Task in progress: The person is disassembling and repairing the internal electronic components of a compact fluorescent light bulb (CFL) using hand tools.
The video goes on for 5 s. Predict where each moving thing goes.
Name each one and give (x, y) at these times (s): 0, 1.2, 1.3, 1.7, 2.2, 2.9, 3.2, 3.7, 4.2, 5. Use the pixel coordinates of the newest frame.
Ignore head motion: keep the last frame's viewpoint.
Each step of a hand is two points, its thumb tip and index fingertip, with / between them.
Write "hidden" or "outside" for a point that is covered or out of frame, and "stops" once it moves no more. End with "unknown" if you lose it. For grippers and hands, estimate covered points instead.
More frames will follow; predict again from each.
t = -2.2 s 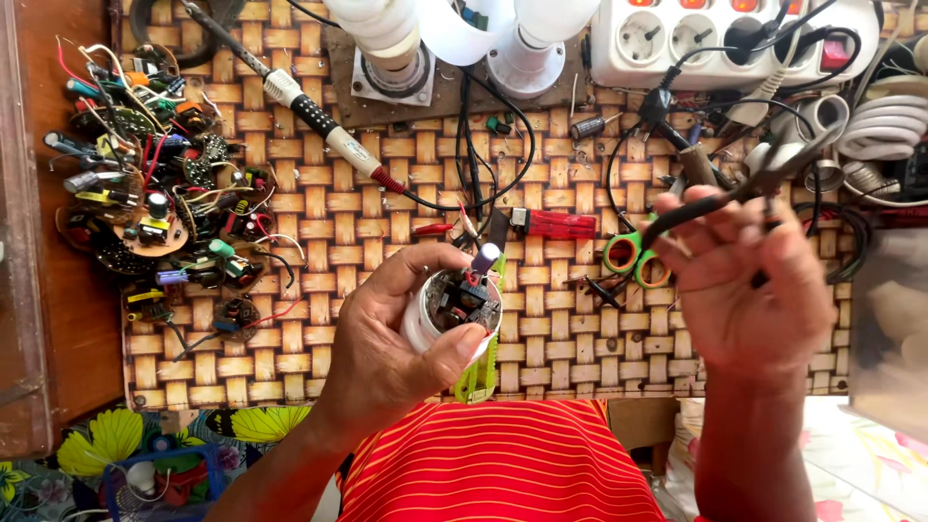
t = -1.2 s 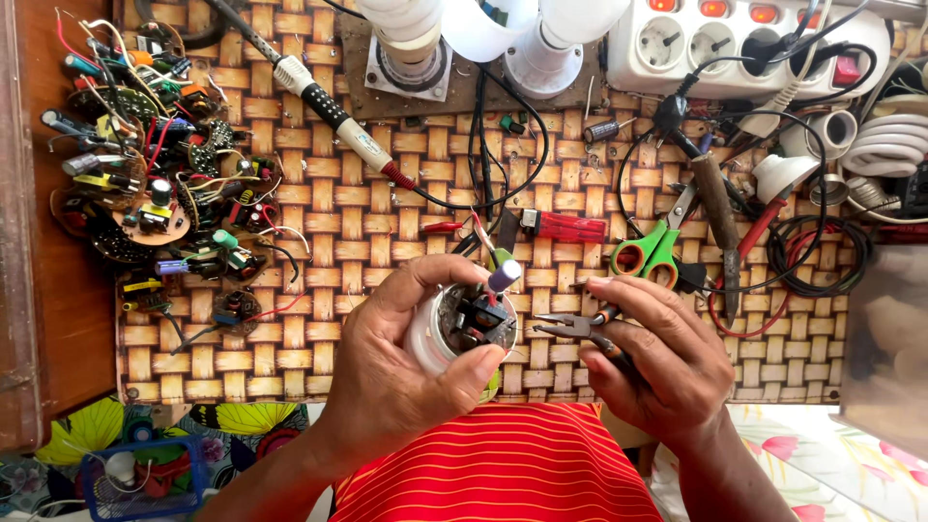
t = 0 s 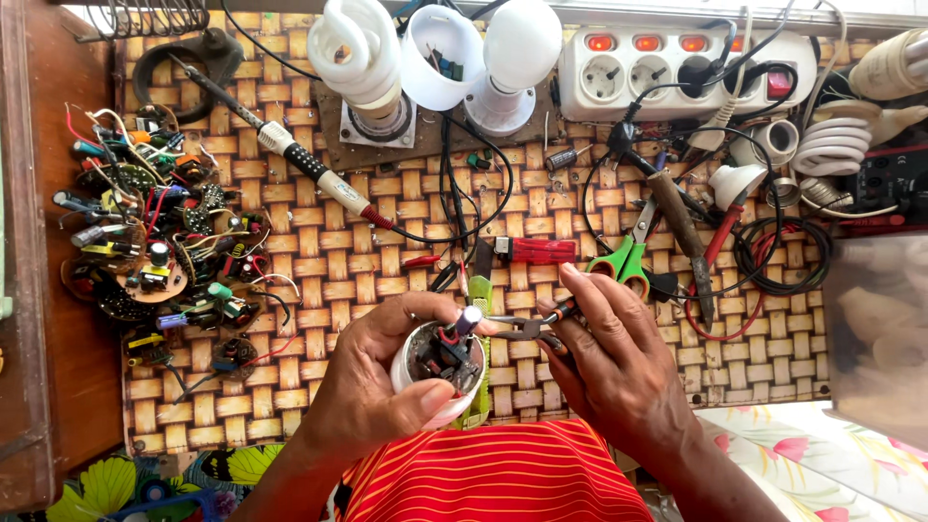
white spiral CFL bulb with exposed circuit board: (439, 365) (490, 385) (489, 384) (493, 390) (500, 401) (484, 402) (474, 406) (474, 410) (468, 403) (454, 378)
black-handled needle-nose pliers: (542, 329) (534, 336) (537, 334) (538, 338) (545, 354) (535, 348) (530, 347) (533, 348) (531, 340) (597, 279)
left hand: (450, 389)/(456, 322) (512, 423)/(530, 375) (513, 419)/(529, 374) (516, 415)/(532, 378) (527, 427)/(537, 394) (507, 421)/(524, 389) (480, 420)/(512, 393) (478, 415)/(516, 394) (468, 408)/(508, 382) (457, 372)/(497, 333)
right hand: (545, 347)/(554, 319) (557, 338)/(546, 356) (554, 337)/(543, 352) (544, 338)/(547, 351) (564, 322)/(551, 319) (594, 265)/(590, 273) (582, 288)/(545, 262) (563, 305)/(551, 306) (568, 276)/(561, 284) (608, 279)/(600, 270)

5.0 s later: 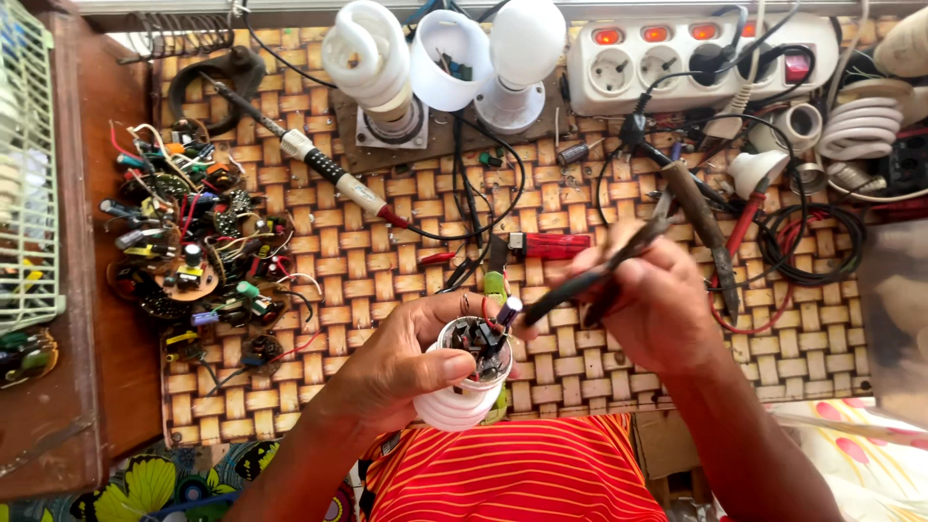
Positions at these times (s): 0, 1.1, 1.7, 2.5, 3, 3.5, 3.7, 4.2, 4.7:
white spiral CFL bulb with exposed circuit board: (467, 368) (380, 391) (398, 391) (393, 392) (408, 389) (418, 397) stops
black-handled needle-nose pliers: (609, 270) (526, 368) (522, 371) (516, 372) (519, 386) (514, 378) (514, 380) (525, 373) (521, 374)
left hand: (469, 361)/(510, 326) (415, 408)/(390, 352) (430, 412)/(406, 351) (426, 412)/(405, 352) (430, 413)/(423, 351) (437, 418)/(440, 366) (422, 412)/(429, 362) (434, 406)/(428, 353) (446, 415)/(426, 358)
right hand: (620, 268)/(612, 261) (521, 373)/(540, 355) (508, 391)/(530, 368) (501, 394)/(531, 374) (510, 403)/(546, 387) (507, 391)/(549, 378) (511, 394)/(549, 378) (514, 390)/(550, 376) (512, 390)/(538, 378)

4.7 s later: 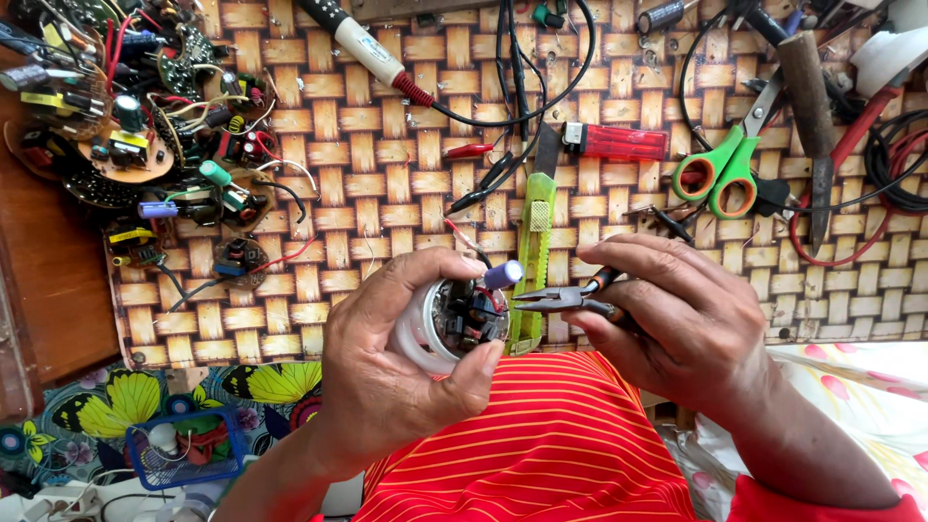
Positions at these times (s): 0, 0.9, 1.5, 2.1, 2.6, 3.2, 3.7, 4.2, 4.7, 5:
white spiral CFL bulb with exposed circuit board: (452, 319) (463, 318) (463, 319) (457, 308) (448, 277) (451, 271) (462, 285) (462, 274) (463, 303) (481, 320)
black-handled needle-nose pliers: (583, 299) (590, 300) (588, 304) (588, 310) (584, 292) (577, 284) (584, 294) (586, 292) (577, 304) (630, 271)
left hand: (493, 344)/(469, 272) (501, 342)/(482, 272) (498, 346)/(484, 276) (494, 333)/(474, 269) (495, 292)/(484, 252) (494, 304)/(487, 259) (498, 325)/(504, 280) (496, 312)/(499, 247) (510, 321)/(470, 263) (519, 349)/(489, 269)
right hand: (574, 317)/(603, 305) (581, 317)/(615, 306) (577, 320)/(630, 321) (582, 323)/(646, 323) (579, 307)/(648, 291) (579, 262)/(624, 266) (580, 317)/(626, 318) (578, 300)/(641, 357) (584, 314)/(611, 376) (565, 312)/(559, 273)

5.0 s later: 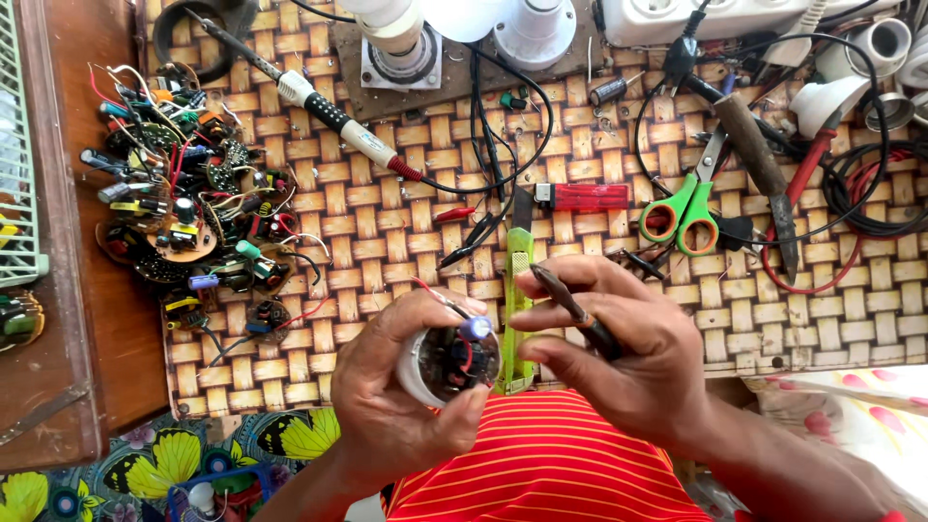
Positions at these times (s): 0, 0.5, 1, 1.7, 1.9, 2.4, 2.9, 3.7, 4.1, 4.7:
white spiral CFL bulb with exposed circuit board: (450, 362) (465, 360) (476, 343) (447, 337) (446, 333) (439, 332) (443, 325) (444, 319) stops
black-handled needle-nose pliers: (577, 313) (573, 317) (571, 289) (583, 291) (588, 292) (591, 339) (550, 334) (554, 333) (552, 330) (537, 324)
left hand: (482, 386)/(455, 319) (504, 379)/(472, 315) (492, 362)/(482, 302) (466, 355)/(452, 292) (472, 352)/(451, 293) (479, 334)/(440, 292) (486, 330)/(456, 293) (484, 326)/(459, 287) stops
right hand: (524, 352)/(519, 318) (521, 348)/(530, 325) (534, 325)/(526, 325) (570, 306)/(593, 302) (579, 312)/(597, 303) (580, 356)/(593, 343) (540, 354)/(552, 335) (544, 348)/(564, 344) (543, 339)/(576, 353) (531, 336)/(566, 345)

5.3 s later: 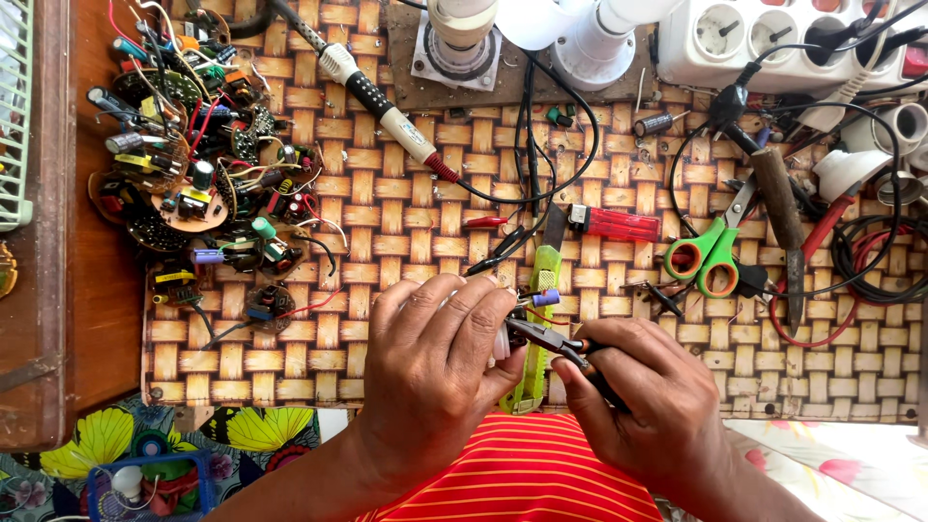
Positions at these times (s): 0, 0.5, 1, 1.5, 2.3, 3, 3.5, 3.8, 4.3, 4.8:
white spiral CFL bulb with exposed circuit board: (484, 325) (479, 321) (478, 320) (475, 316) (452, 303) (473, 325) stops
black-handled needle-nose pliers: (570, 349) (564, 353) (563, 349) (563, 346) (565, 343) (555, 332) stops
right hand: (564, 364)/(593, 381) (559, 368)/(582, 385) (551, 361)/(583, 381) (555, 360)/(583, 375) (552, 352)/(572, 386) (550, 350)/(578, 362) (553, 353)/(587, 367) (546, 361)/(580, 372) (554, 357)/(570, 351) (556, 358)/(577, 364)

